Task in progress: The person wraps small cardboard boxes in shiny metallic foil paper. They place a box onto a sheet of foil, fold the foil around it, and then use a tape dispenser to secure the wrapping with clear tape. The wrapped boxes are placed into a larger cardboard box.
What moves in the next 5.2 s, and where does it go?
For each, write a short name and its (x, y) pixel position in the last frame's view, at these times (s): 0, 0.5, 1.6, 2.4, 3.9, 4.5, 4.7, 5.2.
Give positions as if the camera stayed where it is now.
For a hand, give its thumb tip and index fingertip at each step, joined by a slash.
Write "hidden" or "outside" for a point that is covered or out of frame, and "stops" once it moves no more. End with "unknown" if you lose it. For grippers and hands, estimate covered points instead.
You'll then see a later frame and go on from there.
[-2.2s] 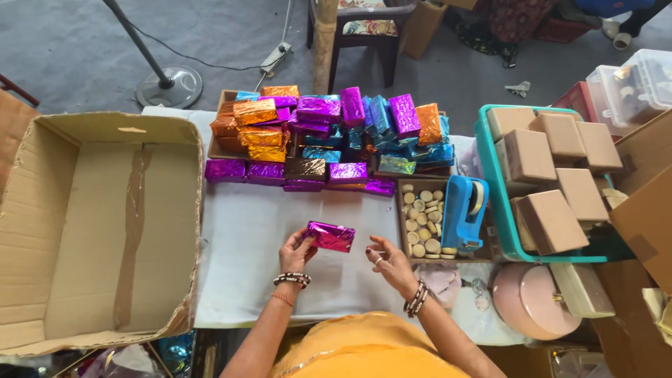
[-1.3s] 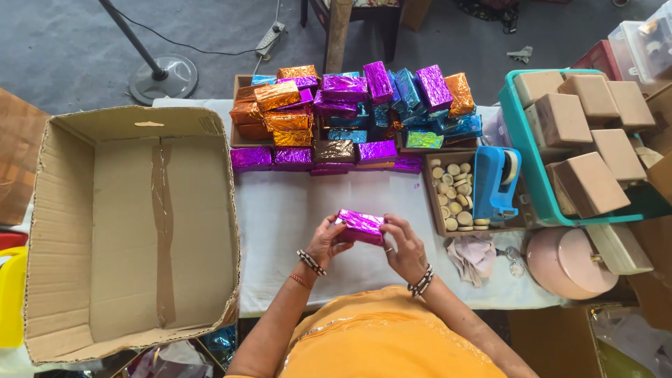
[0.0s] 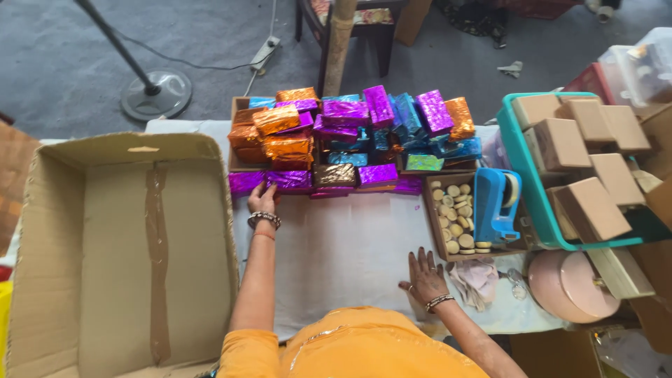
plain tan box: (621, 273) (621, 273) (621, 273) (621, 273) (626, 270) (635, 278) (628, 273) (663, 297)
left hand: (274, 183)/(266, 179) (285, 198)/(267, 203) outside (365, 305)/(374, 275) (366, 315)/(363, 271) stops
right hand: (400, 284)/(412, 252) (400, 286)/(412, 253) (402, 286)/(416, 254) (401, 283)/(413, 252) (639, 277)/(645, 287) (644, 295)/(654, 296) (637, 291)/(637, 290) (501, 289)/(503, 278)

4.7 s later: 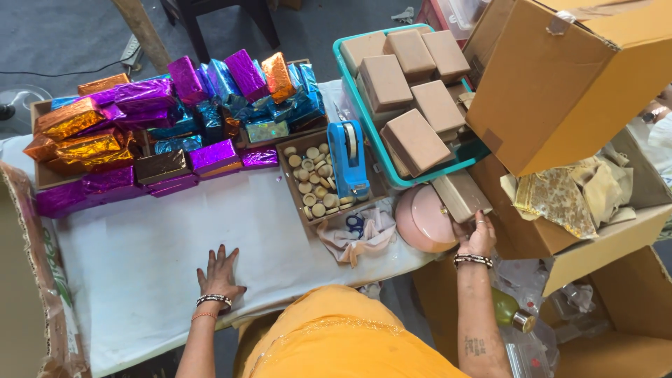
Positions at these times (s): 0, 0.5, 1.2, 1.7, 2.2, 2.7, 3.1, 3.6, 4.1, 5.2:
plain tan box: (461, 195) (450, 207) stops
blue foil sheet: hidden hidden hidden (120, 348) (120, 348) (117, 339) (116, 348) (225, 256) (257, 240) (258, 267)
left hand: (245, 292)/(236, 249) (241, 294)/(231, 250) (226, 291)/(214, 267) outside (149, 362)/(158, 363) (189, 302)/(165, 298) (197, 313)/(195, 297) (244, 280)/(231, 257) (256, 264)/(255, 256) (228, 293)/(233, 276)
right hand: (480, 211)/(483, 210) (357, 236)/(356, 225) (301, 265)/(296, 244) (263, 266)/(256, 243) (260, 253)/(250, 237) (258, 257)/(249, 236) (248, 261)/(245, 242) (289, 237)/(279, 228) (311, 227)/(305, 215) (296, 251)/(291, 233)

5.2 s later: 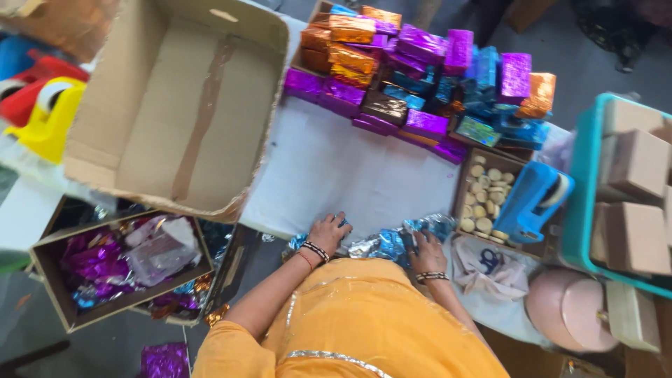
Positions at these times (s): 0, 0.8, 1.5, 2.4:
blue foil sheet: (391, 240) (399, 234) (405, 244) (405, 238)
left hand: (338, 239)/(350, 229) (212, 214)/(195, 205) (253, 227)/(243, 223) (245, 232)/(238, 233)

